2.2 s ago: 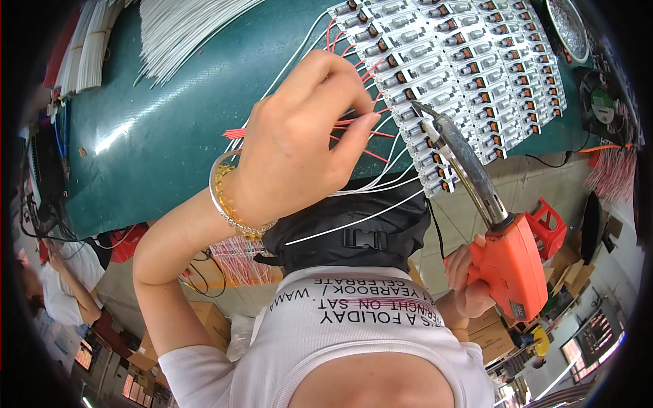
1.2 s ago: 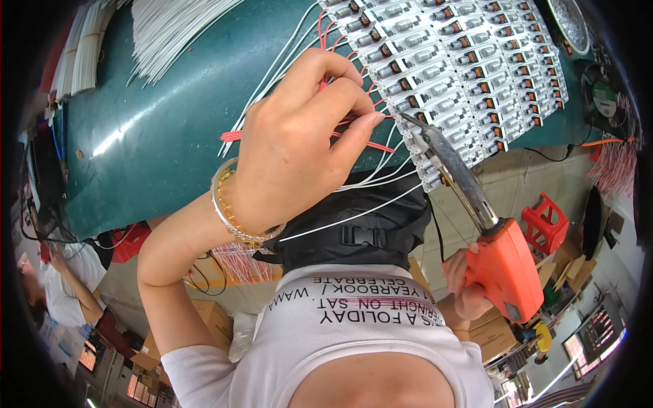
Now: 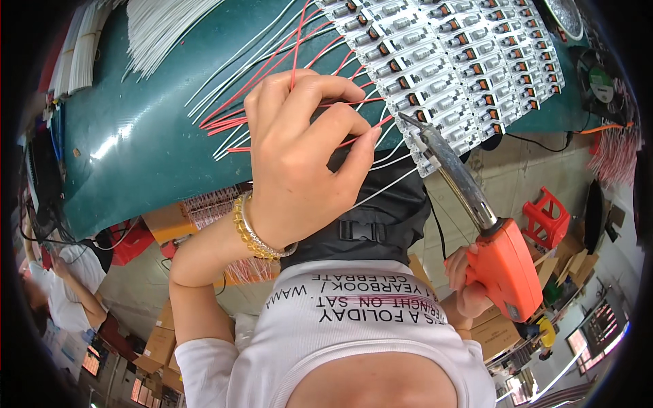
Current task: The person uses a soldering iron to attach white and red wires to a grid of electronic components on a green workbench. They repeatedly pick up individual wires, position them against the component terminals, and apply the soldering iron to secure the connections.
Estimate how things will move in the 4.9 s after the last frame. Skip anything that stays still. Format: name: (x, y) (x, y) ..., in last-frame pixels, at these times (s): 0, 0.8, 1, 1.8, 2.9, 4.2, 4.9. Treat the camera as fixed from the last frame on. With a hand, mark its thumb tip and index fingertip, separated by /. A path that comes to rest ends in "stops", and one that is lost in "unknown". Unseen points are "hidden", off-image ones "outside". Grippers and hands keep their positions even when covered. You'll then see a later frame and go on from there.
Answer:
orange soldering gun: (495, 239) (489, 236) (499, 241) (493, 240) (486, 247) (526, 213) (516, 246)
small bunch of red wires: (345, 143) (346, 141) (348, 142) (347, 142) (350, 162) (320, 150) hidden
left hand: (358, 132)/(354, 130) (357, 131)/(353, 129) (358, 132)/(354, 130) (361, 129)/(356, 132) (368, 144)/(365, 144) outside (366, 150)/(365, 149)
right hand: (467, 294)/(461, 254) (464, 285)/(453, 252) (464, 299)/(476, 234) (460, 291)/(466, 239) (455, 281)/(449, 265) (502, 268)/(500, 206) (493, 304)/(488, 231)

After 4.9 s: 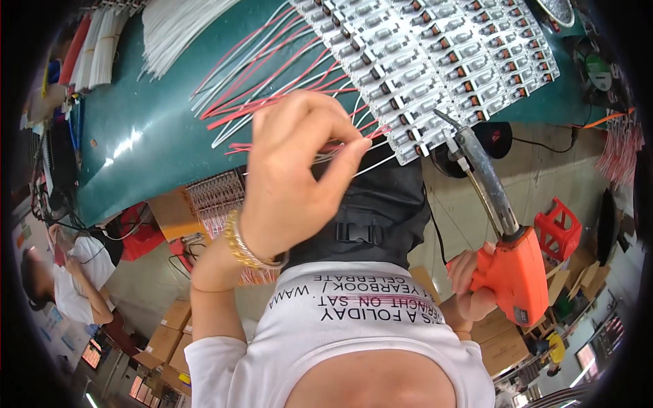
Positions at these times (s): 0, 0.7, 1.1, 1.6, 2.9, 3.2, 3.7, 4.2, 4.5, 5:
orange soldering gun: (513, 244) (498, 262) (503, 267) (490, 268) (522, 227) (527, 244) (494, 270) (496, 275) (507, 270) (597, 145)
small bunch of red wires: (332, 148) (349, 153) (340, 153) (355, 170) (339, 162) (339, 162) hidden hidden hidden hidden
small bunch of red wires: hidden hidden hidden hidden hidden (373, 62) (360, 117) (348, 165) (342, 189) outside
left hand: (353, 138)/(350, 136) (360, 149)/(357, 150) (363, 154)/(358, 151) (368, 164)/(366, 161) outside (354, 67)/(346, 65) unknown
right hand: (487, 306)/(485, 229) (454, 285)/(455, 275) (463, 308)/(478, 255) (456, 297)/(455, 287) (497, 279)/(496, 221) (494, 299)/(498, 236) (468, 317)/(470, 268) (464, 314)/(461, 296) (482, 320)/(488, 248) (562, 211)/(566, 144)

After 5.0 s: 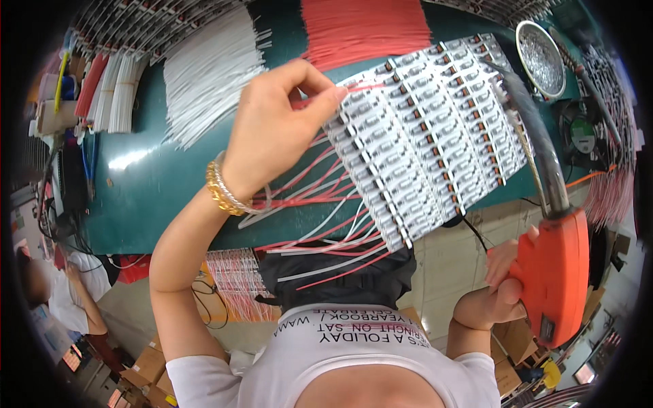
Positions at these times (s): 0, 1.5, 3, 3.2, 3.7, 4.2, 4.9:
orange soldering gun: (557, 227) (482, 176) (493, 192) (486, 197) (499, 202) (491, 210) (494, 218)
small bunch of red wires: (326, 96) (328, 112) (332, 125) (332, 125) (325, 123) (333, 138) (324, 132)
left hand: (340, 94)/(326, 97) (342, 101)/(332, 102) (346, 111)/(337, 109) (345, 112)/(337, 110) (343, 110)/(336, 108) (349, 123)/(345, 121) (343, 114)/(341, 105)
right hand: (511, 288)/(532, 222) (470, 244)/(486, 202) (473, 259)/(477, 219) (465, 264)/(484, 218) (480, 261)/(482, 216) (470, 269)/(476, 225) (476, 275)/(480, 223)

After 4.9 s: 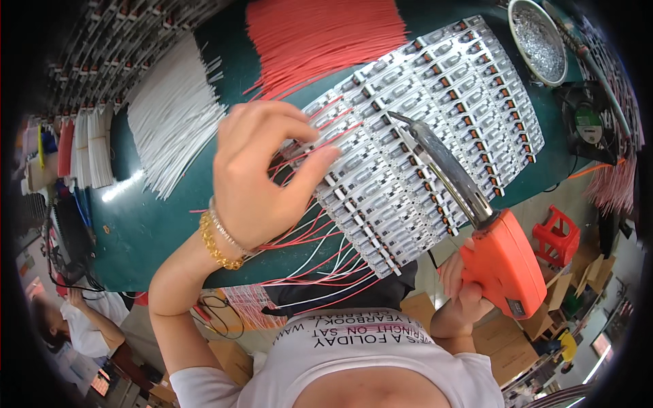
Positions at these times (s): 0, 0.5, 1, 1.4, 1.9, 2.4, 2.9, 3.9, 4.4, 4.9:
orange soldering gun: (491, 231) (509, 234) (512, 241) (481, 232) (487, 235) (507, 249) (486, 244) (489, 257) (490, 260) (501, 270)
bunch of red wires: hidden (353, 25) (333, 126) (328, 151) (334, 152) (341, 160) (344, 163) (354, 168) (356, 176) (363, 189)
left hand: (309, 144)/(304, 137) (370, 26)/(354, 21) (358, 122)/(351, 116) (350, 144)/(338, 150) (353, 142)/(341, 149) (355, 154)/(348, 157) (363, 157)/(352, 161) (368, 164)/(360, 166) (368, 165)/(362, 173) (371, 181)/(372, 186)
right hand: (469, 296)/(476, 232) (487, 290)/(482, 236) (489, 299)/(484, 241) (471, 293)/(458, 241) (464, 301)/(466, 245) (476, 309)/(473, 246) (461, 306)/(464, 255) (467, 317)/(466, 258) (460, 319)/(470, 260) (480, 320)/(473, 265)

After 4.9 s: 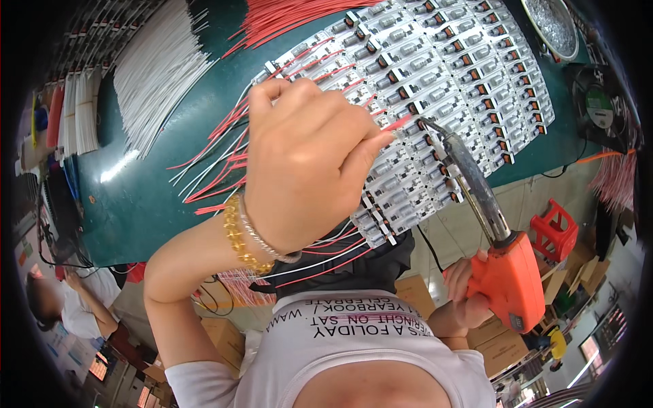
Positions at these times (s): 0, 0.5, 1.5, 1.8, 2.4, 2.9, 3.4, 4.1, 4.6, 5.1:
orange soldering gun: (507, 250) (481, 248) (492, 257) (485, 252) (494, 253) (490, 248) (490, 262) (497, 267) (487, 268) (490, 272)
bunch of red wires: (357, 141) (360, 146) (367, 160) (366, 159) (368, 159) (368, 153) (376, 174) (377, 175) (381, 196) (381, 197)
left hand: (367, 133)/(368, 136) (372, 133)/(368, 139) (383, 147)/(377, 153) (385, 144)/(377, 151) (383, 143)/(379, 150) (377, 141)/(373, 149) (394, 157)/(389, 167) (390, 155)/(388, 164) (396, 176)/(396, 180) (397, 174)/(394, 178)
right hand: (482, 304)/(476, 243) (453, 297)/(448, 275) (465, 311)/(460, 276) (461, 307)/(452, 280) (462, 312)/(462, 262) (470, 310)/(470, 247) (463, 317)/(469, 264) (468, 319)/(474, 258) (465, 316)/(455, 286) (458, 317)/(461, 273)

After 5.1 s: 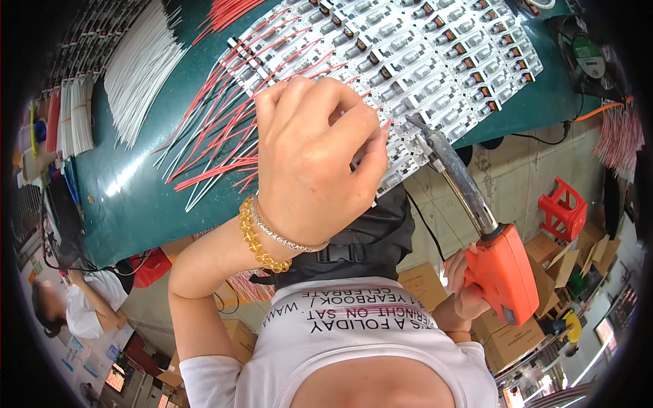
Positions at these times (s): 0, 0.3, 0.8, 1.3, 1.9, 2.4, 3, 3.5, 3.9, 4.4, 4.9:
orange soldering gun: (496, 243) (508, 247) (494, 248) (493, 252) (492, 261) (494, 264) (524, 231) (521, 250) (496, 263) (483, 260) (505, 254)
bunch of red wires: (355, 158) (352, 139) (365, 160) (361, 161) (372, 180) (369, 178) (345, 184) (345, 184) hidden hidden hidden
small bunch of red wires: hidden hidden hidden hidden hidden hidden hidden outside (375, 190) (372, 193) (360, 171)
left hand: (371, 133)/(366, 135) (368, 133)/(365, 133) (384, 137)/(379, 145) (386, 137)/(378, 146) (390, 157)/(386, 157) (389, 158)/(386, 157) outside outside (380, 176)/(385, 177) (377, 176)/(382, 176) (384, 172)/(386, 168)
right hand: (463, 296)/(464, 247) (479, 307)/(479, 233) (467, 303)/(461, 267) (467, 294)/(448, 277) (466, 301)/(450, 285) (469, 306)/(458, 284) (496, 281)/(495, 222) (491, 302)/(494, 236) (475, 312)/(468, 276) (464, 299)/(456, 290) (482, 308)/(481, 248)

